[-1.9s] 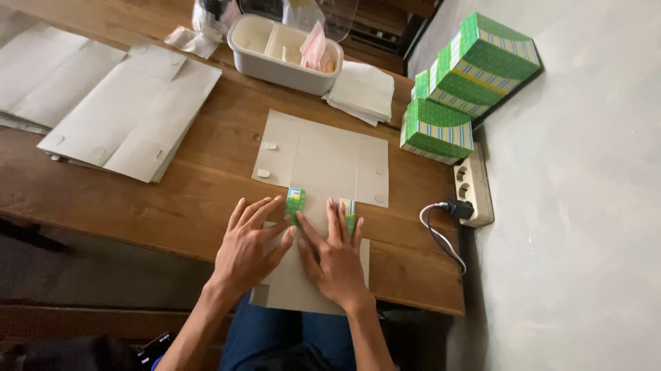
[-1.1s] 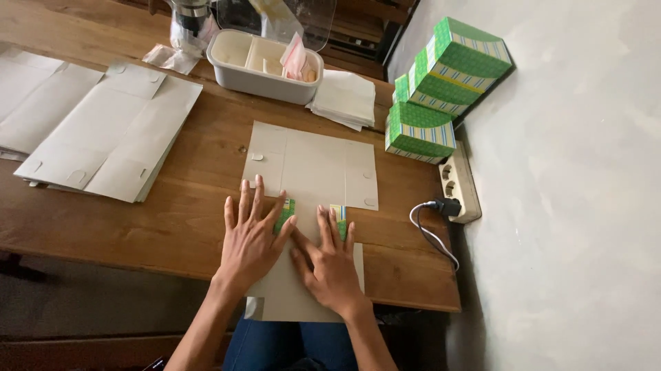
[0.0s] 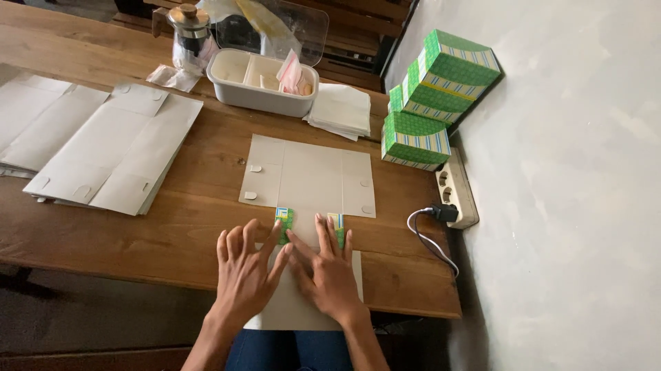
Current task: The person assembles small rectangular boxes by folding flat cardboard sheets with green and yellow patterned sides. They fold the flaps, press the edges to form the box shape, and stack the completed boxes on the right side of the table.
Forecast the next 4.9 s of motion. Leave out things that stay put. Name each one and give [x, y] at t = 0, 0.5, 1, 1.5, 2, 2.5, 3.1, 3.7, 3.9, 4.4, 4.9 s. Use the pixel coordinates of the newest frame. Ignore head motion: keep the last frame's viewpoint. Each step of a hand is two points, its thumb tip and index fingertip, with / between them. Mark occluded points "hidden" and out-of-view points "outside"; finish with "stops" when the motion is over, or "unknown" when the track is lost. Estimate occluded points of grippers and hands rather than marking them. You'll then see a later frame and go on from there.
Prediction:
flat cardboard box blank with green patterned side: [307, 229] [308, 228] [308, 229] [309, 228] [311, 228] [310, 228] [310, 228] [313, 227] [310, 228] [309, 255] [318, 241]
left hand: [287, 251]/[279, 226] [292, 232]/[281, 203] [288, 278]/[279, 245] [292, 250]/[282, 220] [295, 235]/[284, 205] [286, 273]/[280, 244] [291, 240]/[282, 211] [266, 233]/[280, 228] [264, 235]/[268, 231] [249, 224]/[255, 213] [265, 213]/[271, 207]
right hand: [290, 258]/[287, 231] [293, 261]/[287, 231] [292, 259]/[286, 232] [292, 259]/[289, 231] [293, 258]/[293, 233] [294, 257]/[290, 229] [294, 260]/[296, 229] [364, 244]/[349, 239] [366, 246]/[362, 241] [364, 258]/[363, 240] [362, 225]/[360, 226]

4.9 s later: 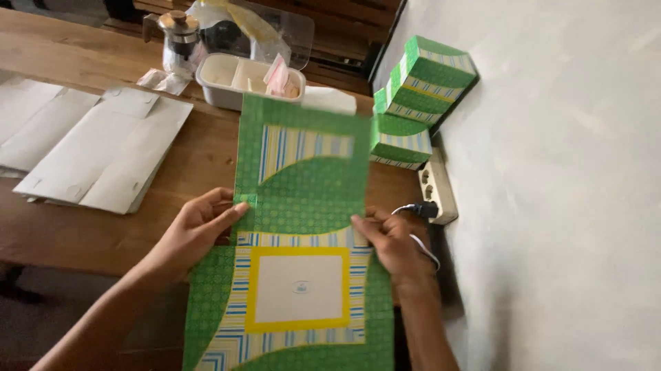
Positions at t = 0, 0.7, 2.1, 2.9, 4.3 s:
left hand: [248, 208]/[254, 203] [330, 271]/[322, 232] [324, 263]/[324, 227] stops
right hand: [342, 219]/[340, 220] [352, 227]/[345, 231] [329, 264]/[326, 235] [330, 247]/[327, 223] [327, 237]/[325, 218]

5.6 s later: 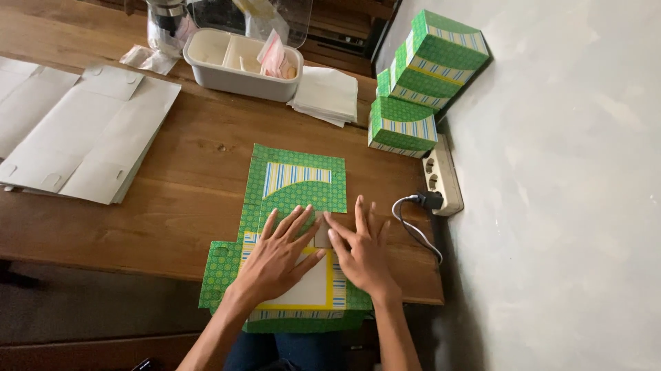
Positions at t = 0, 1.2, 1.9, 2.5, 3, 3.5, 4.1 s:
left hand: [325, 254]/[323, 225] [323, 255]/[321, 217] [307, 240]/[309, 214] [262, 261]/[240, 223] [262, 246]/[242, 221] [261, 242]/[244, 222] [258, 199]/[244, 195]
right hand: [329, 232]/[324, 215] [335, 259]/[326, 238] [323, 232]/[323, 214] [309, 235]/[316, 207] stops

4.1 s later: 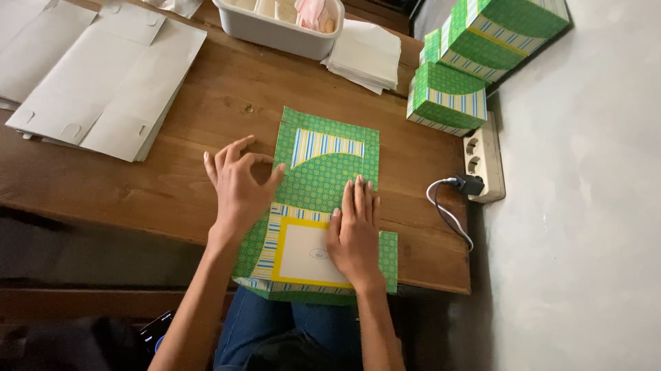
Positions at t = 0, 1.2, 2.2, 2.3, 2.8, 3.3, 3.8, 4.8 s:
flat cardboard box blank with green patterned side: [320, 206] [323, 204] [323, 213] [325, 218] stops
left hand: [286, 169]/[270, 164] [296, 176]/[296, 157] [309, 248]/[301, 215] [306, 254]/[300, 219] [311, 230]/[303, 193] [309, 240]/[302, 203] [305, 246]/[296, 208] [306, 242]/[294, 207]
right hand: [337, 213]/[346, 183] [337, 211]/[345, 181] [306, 226]/[299, 199] [308, 232]/[302, 201] [313, 236]/[307, 206] [307, 236]/[308, 202] stops

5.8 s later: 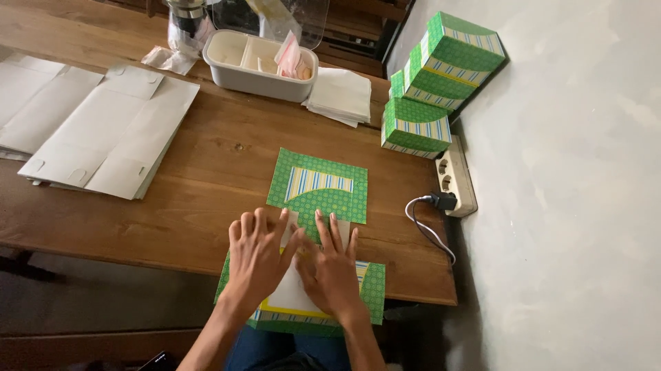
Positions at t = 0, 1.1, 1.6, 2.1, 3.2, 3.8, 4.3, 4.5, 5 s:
flat cardboard box blank with green patterned side: [310, 241] [311, 241] [311, 240] [311, 241] [312, 241] [341, 135] [305, 249] [301, 249] [301, 245]
left hand: [298, 233]/[286, 213] [298, 234]/[288, 208] [292, 254]/[283, 226] [289, 271]/[279, 239] [277, 236]/[280, 219] [276, 154]/[268, 143] [250, 256]/[259, 258] [263, 258]/[276, 261] [290, 254]/[277, 250]
right hand: [295, 254]/[293, 225] [292, 256]/[295, 227] [292, 255]/[292, 224] [292, 253]/[292, 224] [345, 241]/[353, 219] [426, 162]/[436, 166] [364, 254]/[354, 250] [347, 259]/[336, 256] [381, 248]/[370, 244]

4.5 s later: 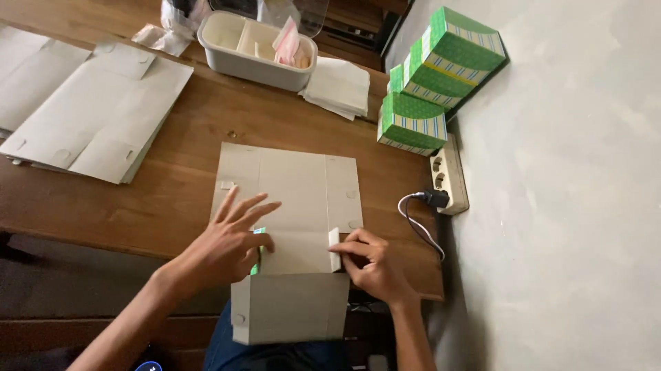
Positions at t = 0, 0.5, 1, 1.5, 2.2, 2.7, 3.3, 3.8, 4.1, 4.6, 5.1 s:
left hand: [255, 250]/[268, 254] [283, 248]/[270, 243] [343, 261]/[322, 205] [342, 265]/[323, 207] [333, 269]/[316, 202] [327, 277]/[318, 217] [333, 276]/[319, 215] [339, 273]/[319, 215] [337, 270]/[320, 212] [332, 267]/[318, 213] [339, 270]/[320, 210]
right hand: [339, 255]/[328, 251] [373, 245]/[363, 240] [372, 235]/[364, 225] [366, 233]/[367, 220] [326, 242]/[324, 217] [327, 252]/[323, 230] [328, 227]/[329, 208] [329, 203]/[331, 185] [327, 227]/[327, 200] [331, 257]/[326, 228] [326, 225]/[323, 198]

